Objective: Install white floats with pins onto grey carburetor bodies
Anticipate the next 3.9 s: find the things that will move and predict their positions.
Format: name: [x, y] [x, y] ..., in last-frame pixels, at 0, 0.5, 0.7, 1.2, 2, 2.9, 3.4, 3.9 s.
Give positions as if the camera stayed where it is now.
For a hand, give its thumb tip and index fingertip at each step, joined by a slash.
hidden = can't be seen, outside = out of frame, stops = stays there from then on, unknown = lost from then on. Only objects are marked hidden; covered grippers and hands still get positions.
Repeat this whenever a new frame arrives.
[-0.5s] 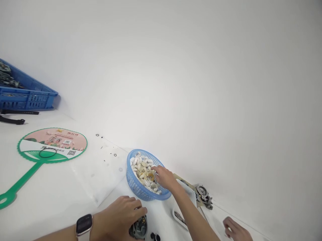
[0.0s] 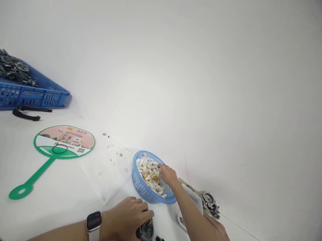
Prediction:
grey carburetor body: [145, 230] [143, 229] [142, 227] [141, 230] [137, 230] stops
white plastic float: hidden [161, 192] [152, 214] [150, 221] [144, 220] [155, 211] [155, 222] [148, 223]
left hand: outside/[148, 221] outside/[148, 219] outside/[142, 222] outside/[141, 224] outside/[140, 222] outside/[139, 226] outside/[140, 218] outside/[140, 226]
right hand: [158, 172]/[159, 168] [166, 190]/[160, 185] [159, 215]/[153, 209] [156, 218]/[148, 218] [153, 221]/[150, 222] [159, 208]/[155, 204] [161, 219]/[153, 218] [154, 224]/[145, 221]

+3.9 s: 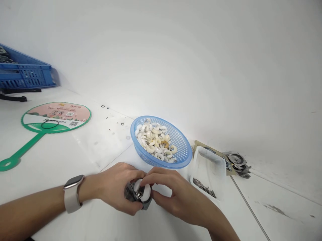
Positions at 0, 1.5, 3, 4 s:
white plastic float: [143, 191] [140, 191] stops
small metal pin: hidden hidden [160, 188] [146, 182]
left hand: [136, 206]/[140, 190] [136, 208]/[134, 180] [134, 202]/[145, 188] [138, 200]/[140, 189]
right hand: [153, 192]/[139, 189] [212, 167]/[206, 170] [165, 193]/[160, 190] [151, 185]/[146, 183]

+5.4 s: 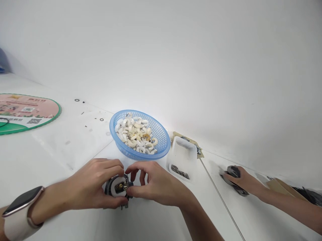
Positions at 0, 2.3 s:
grey carburetor body: [119, 188] [125, 209]
white plastic float: [118, 186] [125, 207]
right hand: [128, 194]/[125, 180] [122, 232]/[117, 191]

